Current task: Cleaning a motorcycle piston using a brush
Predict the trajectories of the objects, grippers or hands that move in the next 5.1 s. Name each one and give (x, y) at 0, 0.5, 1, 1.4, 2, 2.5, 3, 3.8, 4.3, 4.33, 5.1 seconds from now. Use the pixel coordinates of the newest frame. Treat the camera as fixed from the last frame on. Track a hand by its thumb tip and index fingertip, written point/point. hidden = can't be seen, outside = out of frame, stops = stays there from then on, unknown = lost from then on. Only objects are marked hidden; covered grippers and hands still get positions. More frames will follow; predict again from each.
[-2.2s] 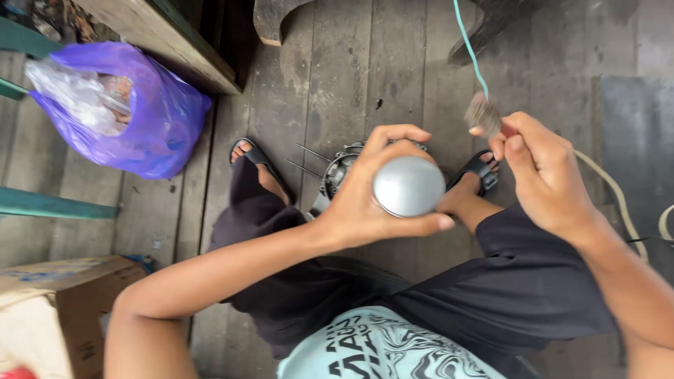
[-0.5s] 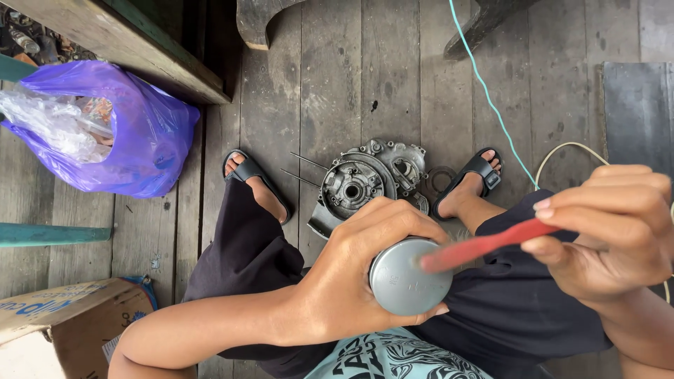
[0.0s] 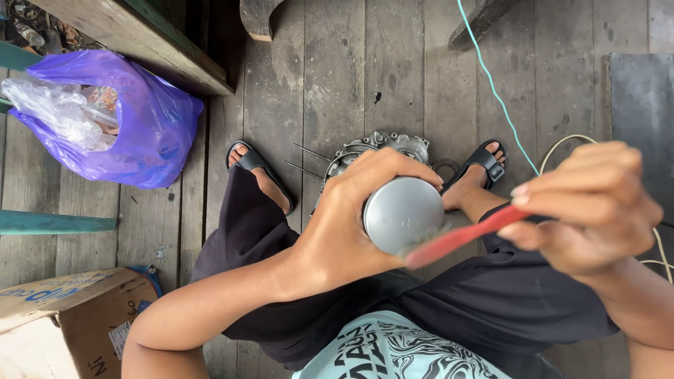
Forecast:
silver motorcycle piston: (403, 216) (416, 229) (418, 232) (412, 232) (418, 233) (413, 235) stops
red-handled wire brush: (484, 227) (459, 240) (465, 233) (464, 249) (491, 191) (492, 205) (474, 235) (488, 209) (474, 235) (470, 242) (487, 220)
left hand: (428, 252)/(433, 187) (434, 261)/(443, 208) (442, 269)/(447, 214) (426, 266)/(442, 211) (447, 278)/(449, 205) (444, 278)/(444, 209) (446, 277)/(445, 208) (444, 276)/(444, 206) (446, 274)/(442, 208) stops
right hand: (500, 230)/(522, 202) (468, 238)/(484, 216) (474, 231)/(496, 208) (476, 244)/(492, 222) (502, 193)/(534, 170) (502, 207)/(529, 183) (483, 233)/(509, 211) (499, 212)/(529, 186) (484, 232)/(514, 206) (484, 234)/(513, 208) (500, 228)/(530, 195)

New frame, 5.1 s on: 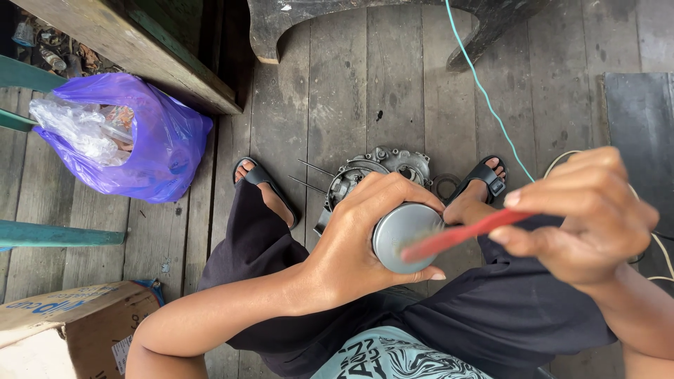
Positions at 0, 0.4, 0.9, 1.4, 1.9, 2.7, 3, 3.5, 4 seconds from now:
red-handled wire brush: (480, 227) (488, 207) (481, 224) (467, 246) (465, 251) (463, 254) (478, 228) (465, 249) (464, 251)
right hand: (492, 235)/(520, 204) (497, 207)/(530, 187) (488, 228)/(516, 201) (475, 246)/(502, 223) (477, 248)/(500, 225) (476, 254)/(499, 229) (492, 235)/(518, 205) (479, 249)/(504, 226) (479, 250)/(504, 227)

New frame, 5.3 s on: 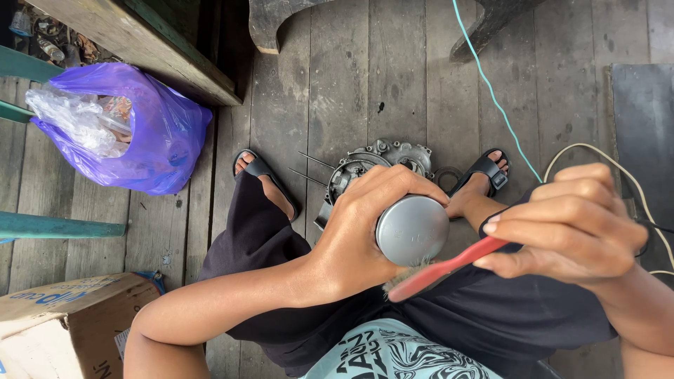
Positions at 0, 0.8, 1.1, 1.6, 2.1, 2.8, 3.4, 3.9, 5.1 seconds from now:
red-handled wire brush: (463, 258) (472, 245) (491, 209) (474, 240) (470, 248) (494, 204) (470, 244) (469, 243) (480, 231)
left hand: (424, 259)/(437, 208) (443, 266)/(439, 208) (444, 270)/(440, 207) stops
right hand: (475, 241)/(496, 226) (483, 243)/(509, 216) (501, 212)/(536, 182) (486, 244)/(513, 214) (481, 248)/(506, 223) (507, 206)/(538, 183) (481, 247)/(507, 220) (479, 239)/(502, 217) (486, 235)/(512, 202)

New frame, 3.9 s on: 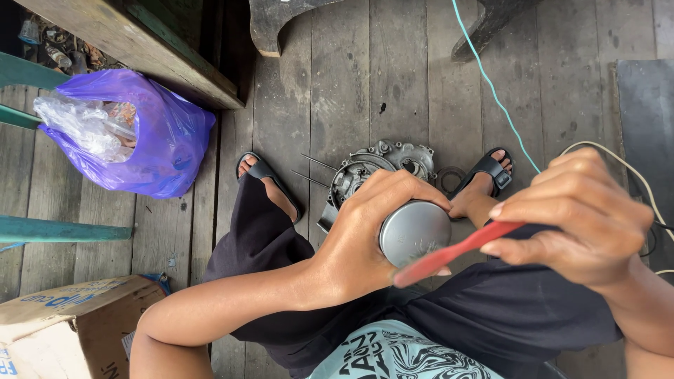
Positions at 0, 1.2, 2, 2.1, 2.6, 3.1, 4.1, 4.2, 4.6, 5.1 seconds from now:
red-handled wire brush: (470, 243) (480, 231) (492, 200) (486, 213) (472, 243) (470, 246) (494, 199) (481, 224) (491, 210) (481, 226)
right hand: (479, 239)/(502, 217) (486, 236)/(512, 202) (501, 203)/(529, 177) (493, 221)/(519, 188) (481, 241)/(506, 217) (478, 245)/(501, 220) (501, 200)/(529, 180) (488, 229)/(509, 199) (499, 218)/(523, 187) (487, 232)/(510, 199)

